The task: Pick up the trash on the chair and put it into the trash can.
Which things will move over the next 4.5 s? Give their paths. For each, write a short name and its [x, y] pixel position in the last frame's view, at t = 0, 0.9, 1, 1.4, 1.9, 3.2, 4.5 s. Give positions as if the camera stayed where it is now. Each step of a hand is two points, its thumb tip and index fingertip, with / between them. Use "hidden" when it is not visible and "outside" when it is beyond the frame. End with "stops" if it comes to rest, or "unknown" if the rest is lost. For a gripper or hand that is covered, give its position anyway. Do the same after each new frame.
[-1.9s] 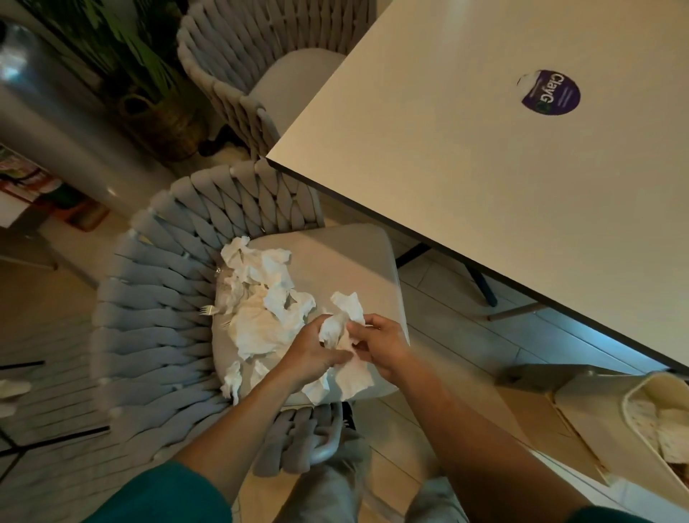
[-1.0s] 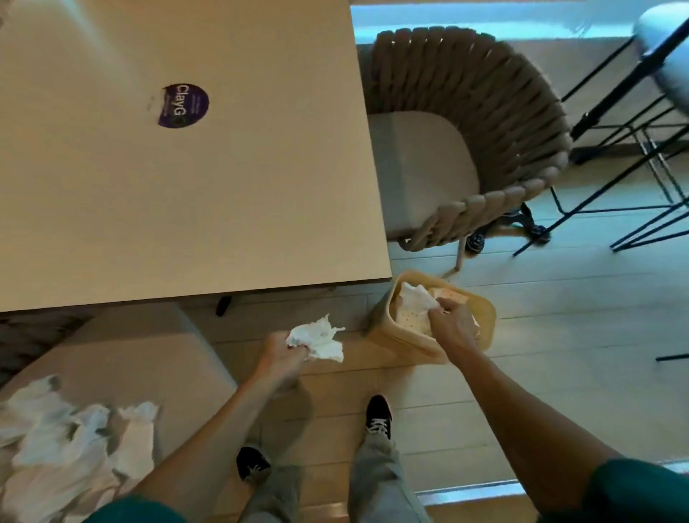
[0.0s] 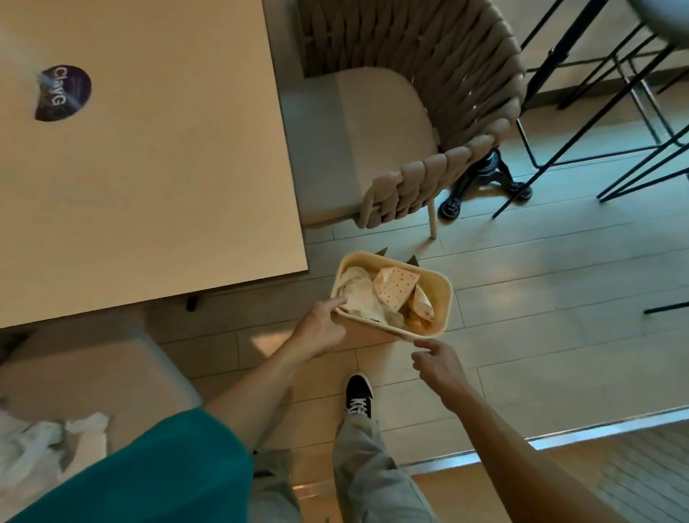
crumpled white tissue: hidden outside outside outside outside [278, 379] hidden
flat white napkin: [88, 453] [88, 453] [88, 453] [88, 453] [76, 482] [367, 285] [346, 308]
left hand: [340, 327]/[349, 296] [93, 456]/[91, 437] [68, 480]/[66, 462] outside outside [263, 388]/[276, 367] [226, 417]/[234, 394]
right hand: [417, 357]/[415, 344] [100, 410]/[121, 382] [71, 432]/[91, 404] [76, 477]/[79, 465] [82, 486]/[91, 472] [393, 303]/[383, 294] [285, 377]/[280, 373]

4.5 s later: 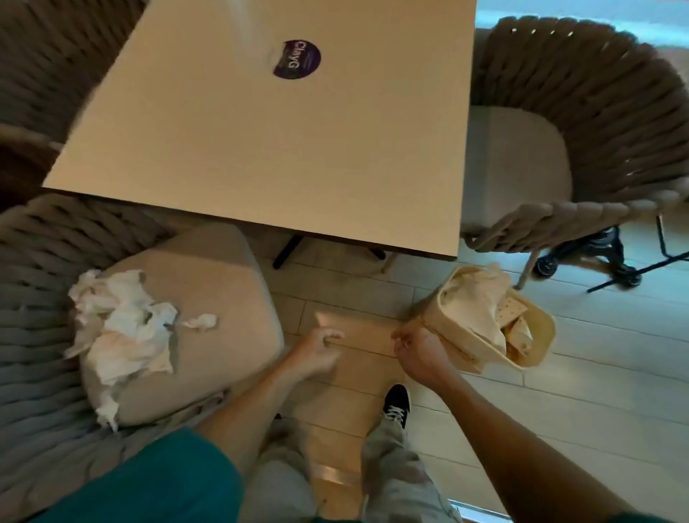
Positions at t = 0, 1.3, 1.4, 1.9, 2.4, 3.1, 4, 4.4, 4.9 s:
large crumpled white napkin: [121, 354] [121, 354] [124, 364] [147, 361] [113, 360] [313, 292] [507, 298] [496, 301] hidden
small white tissue scrap: hidden hidden hidden [173, 320] [167, 324] [410, 298] [533, 352] stops
left hand: [339, 353]/[346, 338] [114, 394]/[121, 369] [110, 387]/[120, 369] [145, 367]/[156, 352] [106, 381]/[114, 378] [311, 331]/[324, 298] [479, 332]/[498, 316] [400, 330]/[414, 303] [229, 355]/[234, 323]
right hand: [399, 340]/[391, 336] [125, 340]/[118, 331] [127, 337]/[127, 339] [145, 322]/[143, 324] [155, 317]/[146, 320] [407, 318]/[406, 307] [530, 361]/[534, 339] [438, 336]/[432, 316] [263, 333]/[258, 320]

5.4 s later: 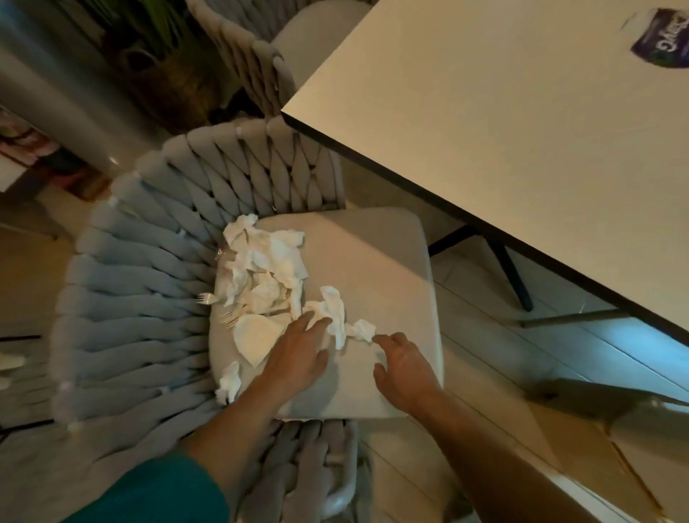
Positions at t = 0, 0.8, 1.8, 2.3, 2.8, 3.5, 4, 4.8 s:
twisted white tissue: [329, 313] [326, 320] outside outside outside outside hidden hidden
tiny white tissue wad: [362, 330] [353, 346] outside outside outside hidden hidden hidden
left hand: [327, 346]/[328, 314] [316, 342]/[330, 334] outside outside outside outside [563, 446]/[553, 400] [259, 382]/[257, 350]
right hand: [374, 361]/[373, 333] [365, 360]/[354, 359] outside outside outside outside [622, 468]/[614, 422] [310, 384]/[320, 334]

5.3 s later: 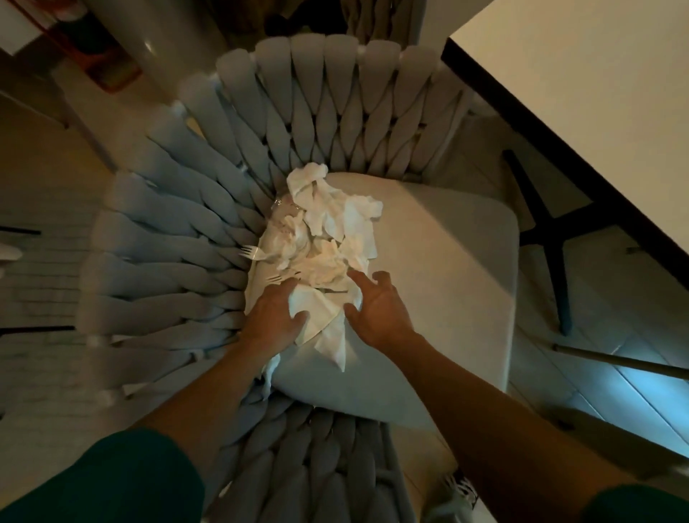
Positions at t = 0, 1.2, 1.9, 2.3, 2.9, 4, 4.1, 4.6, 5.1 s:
folded white napkin: [312, 307] outside outside outside outside hidden hidden hidden hidden
narrow crumpled tissue: [356, 270] outside outside hidden hidden hidden hidden hidden hidden
small twisted tissue scrap: [270, 373] [270, 373] [270, 373] [270, 373] [270, 373] hidden hidden [274, 345] [286, 357]
pointed white tissue piece: [334, 343] [334, 343] [334, 343] [334, 343] [334, 343] [334, 343] [334, 343] [328, 316] [348, 362]
left hand: [307, 312]/[294, 280] [675, 504]/outside outside outside outside [296, 399]/[307, 343] [279, 387]/[296, 340] [267, 357]/[280, 345] [278, 358]/[291, 345]
right hand: [344, 302]/[351, 268] outside outside outside outside [374, 404]/[391, 335] [347, 390]/[362, 326] [335, 351]/[322, 304] [358, 360]/[345, 345]

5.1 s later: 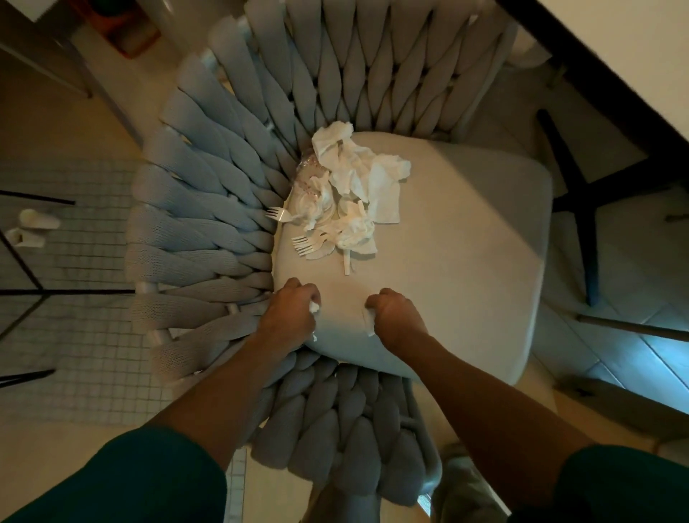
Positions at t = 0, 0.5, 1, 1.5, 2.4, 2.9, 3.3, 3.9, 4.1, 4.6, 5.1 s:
small twisted tissue scrap: [313, 313] [529, 410] outside outside hidden hidden hidden hidden hidden hidden hidden
pointed white tissue piece: [371, 320] [510, 361] outside outside hidden hidden hidden hidden hidden hidden hidden
balled white tissue: [353, 229] [353, 229] [353, 229] [353, 229] [353, 229] [353, 229] [353, 229] [353, 229] [353, 229] [355, 246] [365, 268]
flat white tissue piece: [386, 187] [386, 187] [386, 187] [386, 187] [386, 187] [386, 187] [386, 187] [386, 187] [386, 187] [390, 187] [429, 284]
left hand: [305, 314]/[318, 302] [449, 349]/[461, 357] outside outside outside outside [577, 404]/[582, 355] [374, 281]/[379, 253] [354, 246]/[362, 225] [338, 246]/[343, 236] [350, 264]/[350, 260]
right hand: [382, 317]/[369, 304] [537, 368]/[535, 360] outside outside outside outside [686, 431]/outside [451, 268]/[454, 234] [415, 234]/[414, 205] [389, 212]/[392, 199] [435, 281]/[453, 286]

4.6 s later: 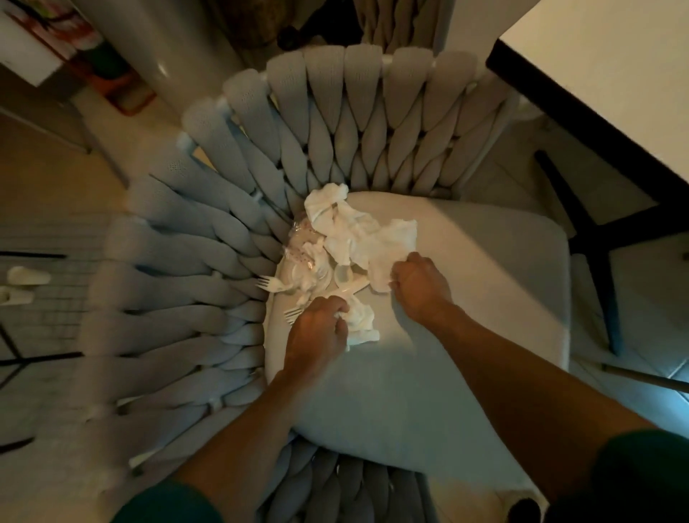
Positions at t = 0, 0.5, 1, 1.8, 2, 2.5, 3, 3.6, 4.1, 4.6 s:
balled white tissue: [356, 320] [369, 361] outside outside outside outside hidden hidden hidden hidden
flat white tissue piece: [392, 251] [446, 383] outside outside outside hidden hidden hidden hidden hidden
left hand: [336, 323]/[343, 310] [350, 357]/[350, 354] [602, 520]/outside outside outside outside outside outside outside outside/[588, 473]
right hand: [393, 279]/[395, 263] [452, 376]/[475, 387] outside outside outside outside outside outside outside outside

